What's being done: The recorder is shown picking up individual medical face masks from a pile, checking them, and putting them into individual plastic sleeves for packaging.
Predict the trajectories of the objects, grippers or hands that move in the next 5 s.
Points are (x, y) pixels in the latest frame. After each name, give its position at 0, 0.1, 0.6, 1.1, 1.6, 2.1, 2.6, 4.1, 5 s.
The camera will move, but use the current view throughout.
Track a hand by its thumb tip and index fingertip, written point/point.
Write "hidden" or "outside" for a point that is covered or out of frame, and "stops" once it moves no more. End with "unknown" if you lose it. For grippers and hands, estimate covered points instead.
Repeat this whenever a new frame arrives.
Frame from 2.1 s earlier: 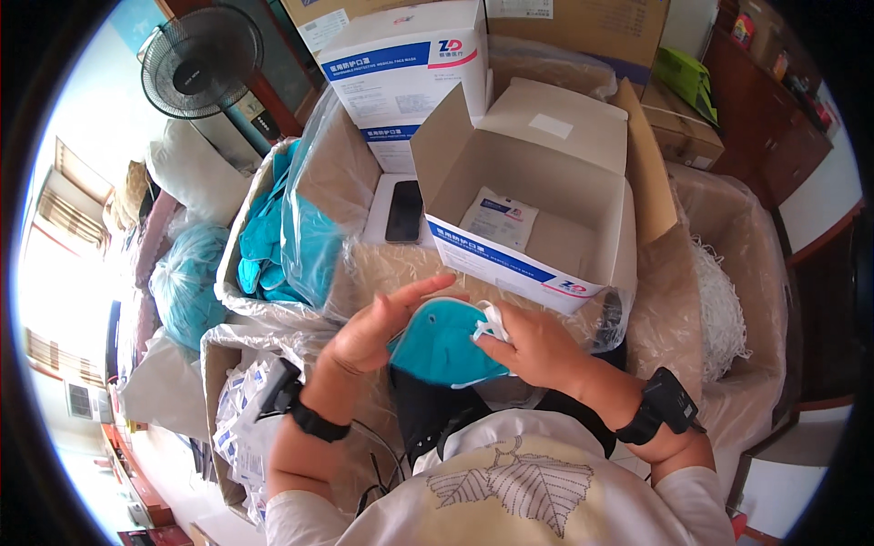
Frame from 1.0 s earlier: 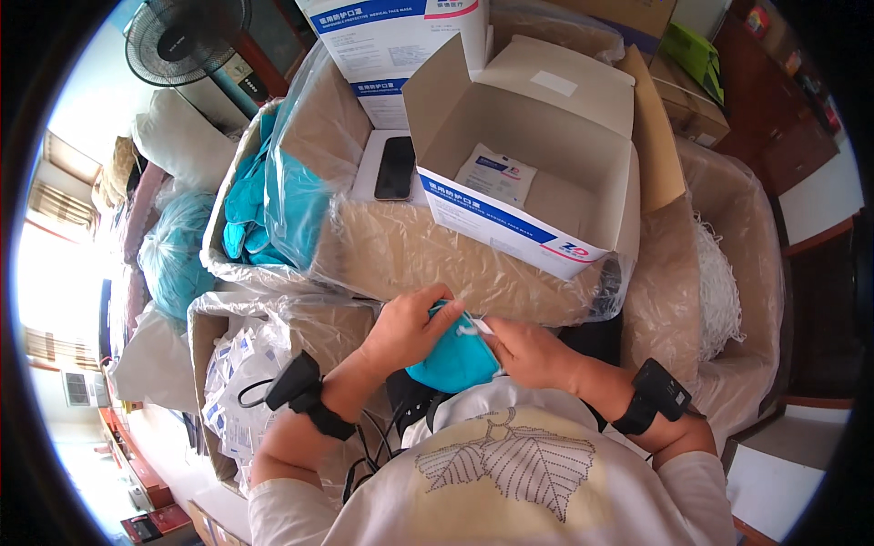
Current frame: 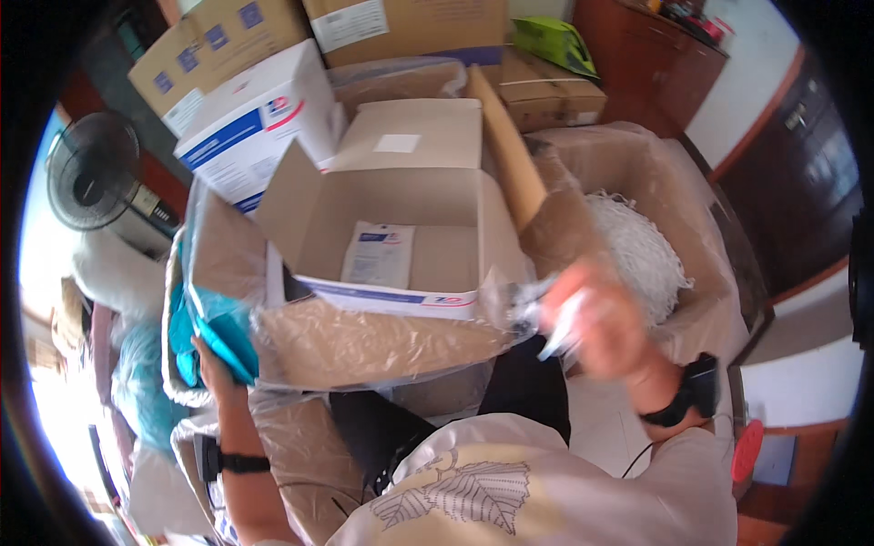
teal face mask: (227, 348) (239, 362) (202, 349) (196, 343) hidden hidden hidden hidden hidden
white elastic straps: (563, 322) (652, 230) hidden hidden hidden hidden hidden hidden hidden
white printed mask packet: (378, 255) (378, 255) (378, 255) (378, 255) (373, 249) (334, 239) (401, 402) (347, 393) (304, 412)
teal face mask: hidden hidden hidden hidden hidden hidden hidden (371, 324) (307, 324)
left hand: (191, 337)/(212, 328) (206, 358)/(228, 344) (182, 362)/(200, 352) (203, 355)/(207, 361) (282, 322)/(288, 319) (313, 235)/(328, 210) (417, 373)/(410, 353) (295, 351)/(301, 349) (261, 364)/(275, 363)
right hand: (578, 320)/(557, 318) (692, 209)/(672, 209) (627, 206)/(626, 203) (416, 219)/(425, 231) (391, 231)/(395, 236) (434, 250)/(424, 208) (448, 367)/(459, 352) (429, 325)/(435, 320) (352, 331)/(356, 334)

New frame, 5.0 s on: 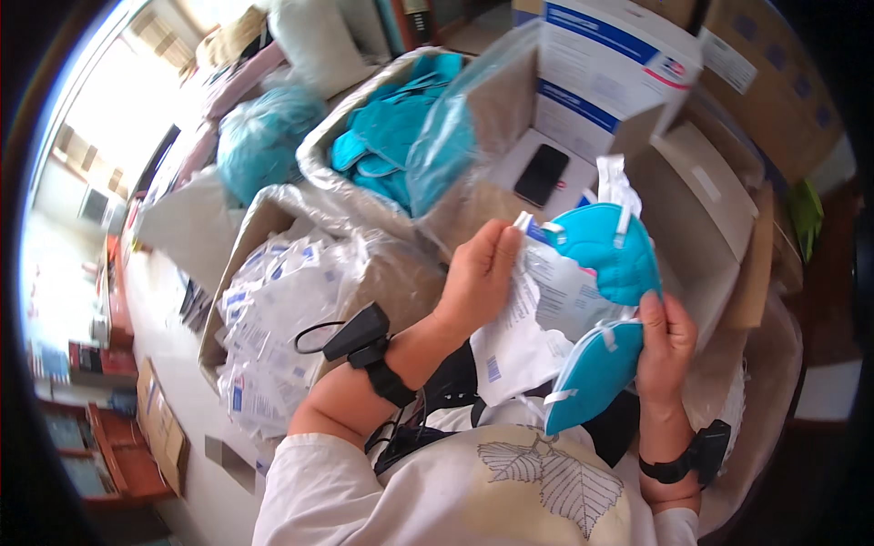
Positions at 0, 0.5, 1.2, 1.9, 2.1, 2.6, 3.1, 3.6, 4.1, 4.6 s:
white printed mask packet: (533, 314) (320, 258) (323, 304) hidden hidden hidden hidden hidden hidden hidden
teal face mask: (605, 250) (690, 131) (574, 281) (570, 311) (585, 321) (593, 374) (580, 378) (581, 398) (566, 391) (565, 364)
teal face mask: (595, 373) (692, 304) (588, 383) (578, 418) (608, 419) (549, 369) (561, 353) hidden hidden hidden
white elastic straps: (615, 184) (654, 272) (541, 365) (574, 378) (570, 402) (598, 346) (614, 372) (612, 380) (606, 388) (594, 361)
left hand: (515, 233)/(515, 241) (271, 251)/(275, 257) (324, 340)/(322, 329) (547, 329)/(558, 310) (579, 328)/(586, 312) (567, 382)/(570, 361) (578, 378)/(584, 363) (586, 385)/(591, 377) (587, 362)/(583, 359) (581, 316)/(578, 322)
right hand: (649, 296)/(635, 296) (712, 219)/(696, 209) (626, 313)/(615, 319) (622, 348)/(603, 347) (654, 378)/(637, 371) (641, 371)/(630, 362) (635, 390)/(651, 371) (600, 395)/(616, 369) (592, 399)/(599, 373) (594, 369)/(588, 352)

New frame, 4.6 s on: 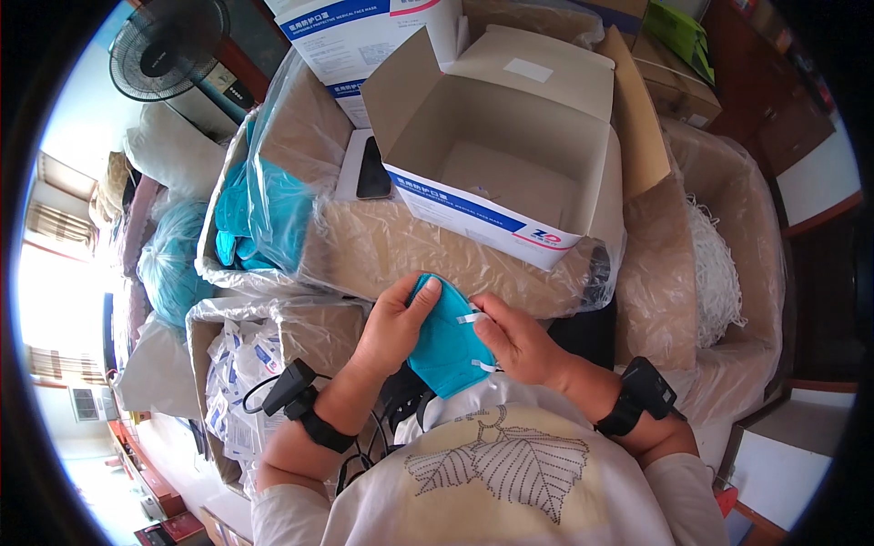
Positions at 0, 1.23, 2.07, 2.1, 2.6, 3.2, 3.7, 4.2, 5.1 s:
teal face mask: (448, 339) (406, 381) (444, 390) (444, 392) (399, 413) (338, 379) (317, 358) (334, 388) (424, 391)
teal face mask: hidden (444, 391) (478, 406) (478, 407) (440, 404) (375, 393) (352, 359) (375, 396) (460, 383)
white elastic straps: (475, 321) (486, 343) (486, 325) (486, 326) (477, 376) (377, 300) (371, 315) (383, 315) (446, 310)
left hand: (438, 285)/(448, 289) (455, 309)/(443, 335) (487, 340)/(488, 324) (485, 344)/(482, 331) (447, 396)/(413, 383) (357, 299)/(358, 332) (329, 270)/(335, 300) (354, 302)/(361, 331) (460, 344)/(465, 305)
right hand: (473, 331)/(469, 314) (513, 334)/(503, 343) (496, 346)/(496, 350) (498, 350)/(497, 355) (538, 394)/(543, 395) (476, 249)/(462, 262) (464, 331)/(441, 369) (436, 292)/(422, 308) (456, 326)/(461, 327)

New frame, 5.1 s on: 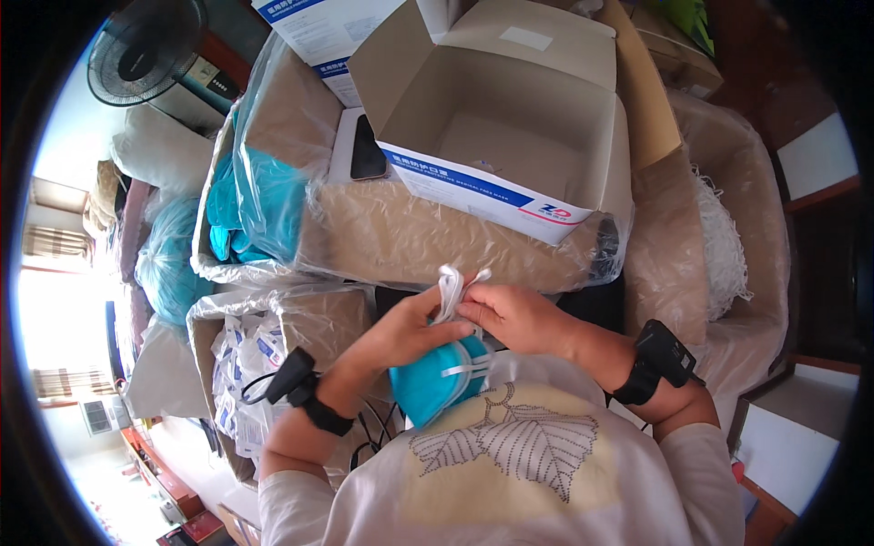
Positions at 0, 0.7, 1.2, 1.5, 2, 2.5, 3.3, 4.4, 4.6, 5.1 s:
teal face mask: (434, 379) (389, 402) (385, 435) (371, 423) (383, 330) (418, 300) (459, 323) (427, 297) (433, 308) (284, 250)
teal face mask: (471, 369) hidden hidden hidden (419, 331) hidden hidden hidden hidden hidden
white elastic straps: (452, 293) (456, 361) (479, 407) (414, 380) (371, 264) (397, 235) (476, 280) (452, 287) (449, 277) (523, 346)
left hand: (469, 329)/(472, 287) (442, 373)/(407, 364) (440, 424)/(445, 418) (408, 399)/(409, 391) (358, 268)/(368, 234) (364, 228)/(390, 225) (452, 272)/(443, 268) (423, 235)/(413, 245) (428, 245)/(421, 255) (244, 223)/(265, 226)
right hand: (463, 310)/(469, 310) (506, 364)/(519, 378) (583, 415)/(593, 429) (614, 396)/(624, 409) (511, 307)/(514, 305) (429, 299)/(424, 288) (492, 295)/(483, 285) (465, 306)/(484, 317) (463, 283)/(483, 288) (429, 395)/(451, 383)

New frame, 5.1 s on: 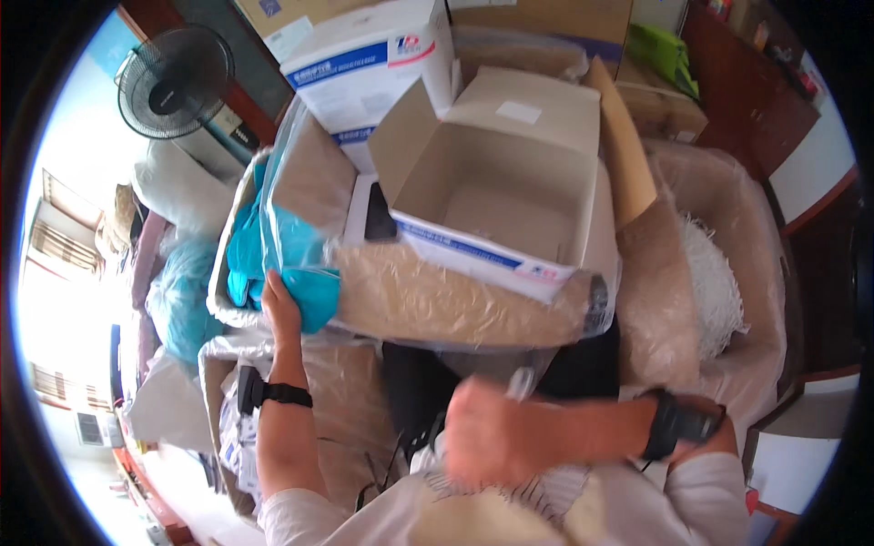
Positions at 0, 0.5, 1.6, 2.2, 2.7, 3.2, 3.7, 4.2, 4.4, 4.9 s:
teal face mask: (307, 296) (352, 342) (442, 388) (429, 319) (452, 303) (266, 219) (311, 308) (255, 222) hidden hidden
white elastic straps: (519, 385) (408, 307) (437, 351) (440, 397) (485, 386) (793, 213) hidden hidden hidden hidden
open white and blue cardboard box: (494, 191) (494, 191) (494, 191) (494, 191) (494, 191) (494, 191) (494, 191) (494, 191) (494, 191) (569, 208)
left hand: (273, 267)/(291, 272) (345, 295)/(372, 288) (437, 320)/(437, 326) (438, 283)/(425, 290) (467, 248)/(451, 253) (227, 195)/(253, 184) (290, 310)/(303, 304) (223, 223)/(220, 225) (338, 211)/(348, 203) (466, 280)/(457, 239)
right hand: (436, 424)/(456, 417) (392, 326)/(405, 288) (434, 389)/(442, 381) (456, 405)/(460, 391) (504, 402)/(509, 390) (789, 226)/(784, 219) (694, 276)/(691, 286) (655, 249)/(646, 266) (609, 247)/(610, 252) (656, 337)/(657, 306)

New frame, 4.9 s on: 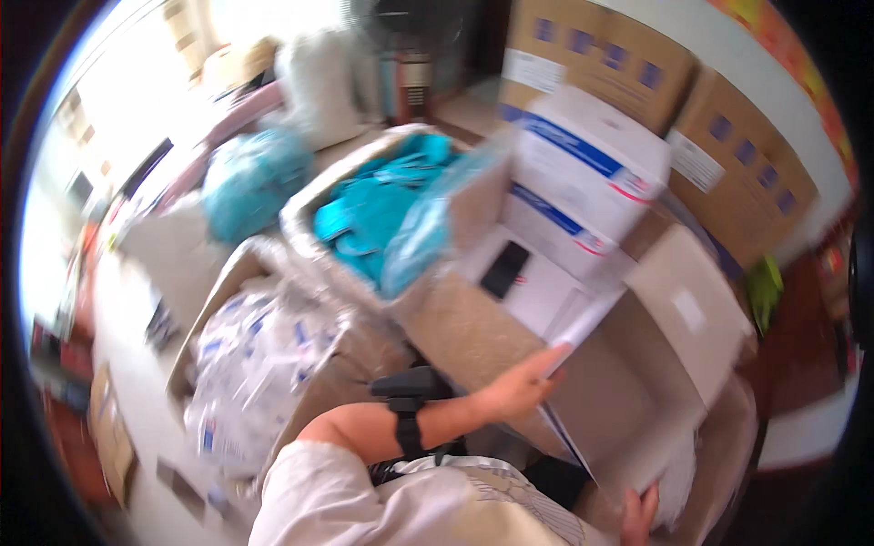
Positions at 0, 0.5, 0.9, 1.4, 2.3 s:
open white and blue cardboard box: (642, 375) (192, 279) (99, 389) (189, 463) hidden
black smartphone: (504, 269) (504, 269) (504, 269) (504, 269) (562, 330)
left hand: (554, 382)/(566, 347) (189, 291)/(226, 275) (107, 406)/(120, 399) (454, 305)/(453, 296) (563, 371)/(540, 317)
right hand: (630, 491)/(642, 471) (648, 434)/(660, 355) (570, 397)/(570, 361) (536, 409)/(533, 402) (592, 337)/(574, 328)

